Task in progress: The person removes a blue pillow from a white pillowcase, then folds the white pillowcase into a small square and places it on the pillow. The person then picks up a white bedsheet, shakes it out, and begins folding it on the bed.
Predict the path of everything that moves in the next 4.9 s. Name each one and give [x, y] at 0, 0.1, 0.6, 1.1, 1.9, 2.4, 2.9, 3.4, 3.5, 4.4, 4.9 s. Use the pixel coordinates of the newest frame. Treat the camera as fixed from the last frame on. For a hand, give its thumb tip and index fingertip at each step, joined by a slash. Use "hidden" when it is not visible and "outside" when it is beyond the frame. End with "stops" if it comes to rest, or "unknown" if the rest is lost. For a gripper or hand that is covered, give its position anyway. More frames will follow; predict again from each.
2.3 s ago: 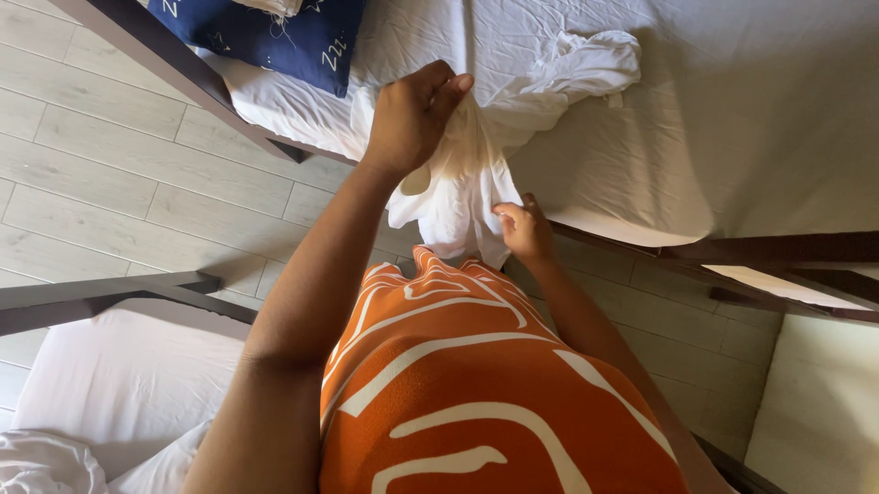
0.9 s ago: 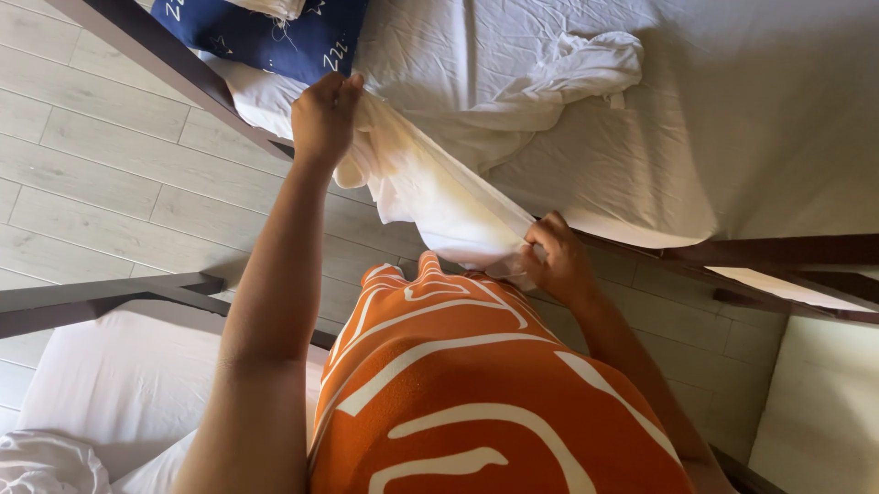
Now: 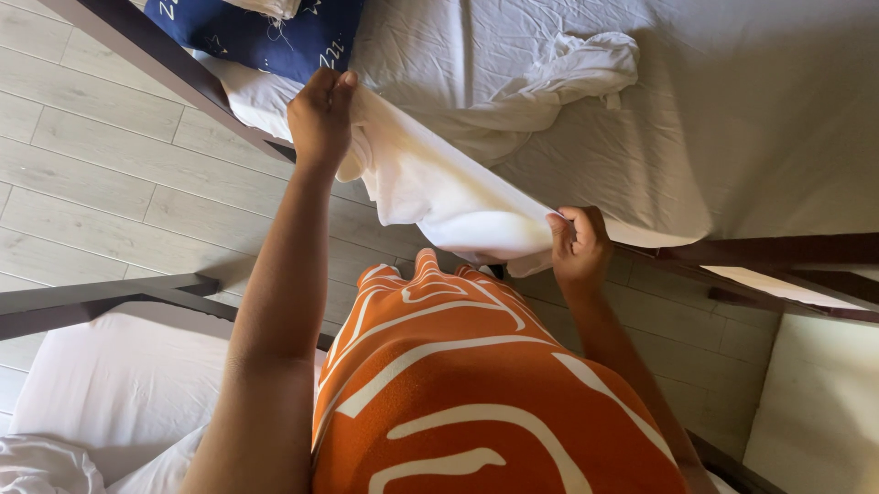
white bedsheet: [453, 178] [457, 179] [489, 151] [471, 160] [503, 172] [494, 136] [506, 171] [491, 178] [490, 179] [496, 206] [536, 225]
left hand: [352, 75]/[345, 95] [355, 79]/[350, 96] [514, 193]/[492, 180] [423, 98]/[405, 106] [394, 105]/[374, 113] [494, 179]/[490, 166] [446, 126]/[440, 120] [478, 129]/[470, 120] [438, 103]/[431, 100] [506, 187]/[531, 147] [533, 223]/[533, 206]
right hand: [552, 214]/[562, 213] [562, 210]/[570, 210] [516, 190]/[515, 186] [557, 206]/[561, 188] [662, 184]/[663, 173] [495, 189]/[496, 179] [618, 154]/[620, 165] [520, 177]/[520, 172] [573, 171]/[570, 163] [508, 205]/[517, 182] [572, 209]/[577, 209]

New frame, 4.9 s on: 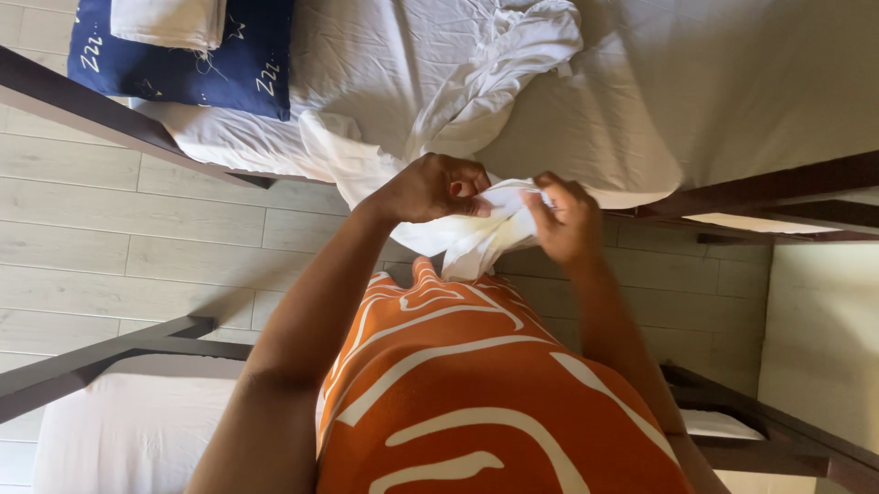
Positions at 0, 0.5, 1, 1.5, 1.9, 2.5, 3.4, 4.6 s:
white bedsheet: [492, 213] [522, 196] [510, 194] [500, 175] [500, 194] [532, 216] [534, 202] [459, 137]
left hand: [487, 213]/[485, 194] [506, 214]/[498, 193] [496, 185]/[481, 164] [495, 233]/[491, 211] [475, 243]/[482, 240] [534, 204]/[542, 189] [463, 222]/[469, 210] [440, 156]/[428, 142]
right hand: [525, 191]/[530, 190] [628, 184]/[630, 185] [652, 187]/[649, 191] [665, 198]/[661, 194] [673, 242]/[668, 230] [668, 298]/[669, 288] [742, 275]/[743, 267] outside

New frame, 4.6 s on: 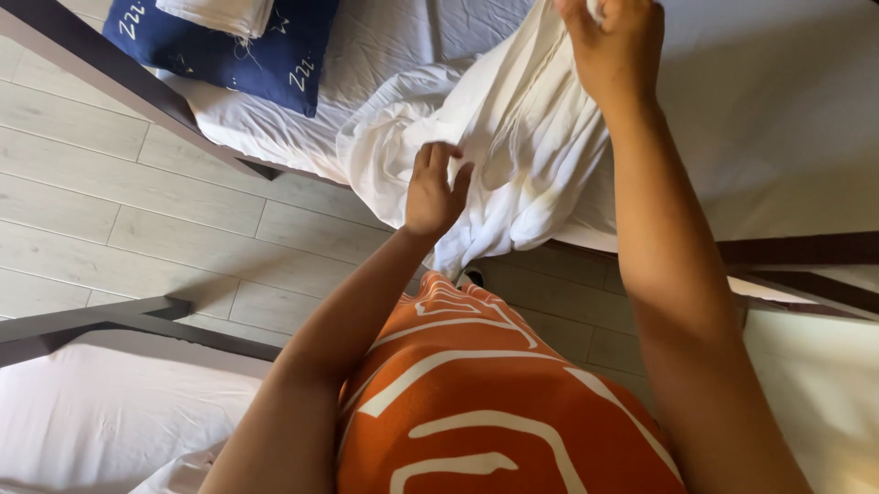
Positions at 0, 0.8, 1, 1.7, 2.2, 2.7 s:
white bedsheet: [494, 151] [483, 147] [485, 140] [544, 141] [501, 171] [464, 199]
left hand: [467, 168]/[458, 153] [415, 130]/[417, 125] [390, 144]/[391, 141] [398, 173]/[382, 163] [435, 173]/[429, 144] [475, 180]/[463, 157]
right hand: [563, 2]/outside [558, 40]/[558, 30] [596, 20]/[595, 6] unknown

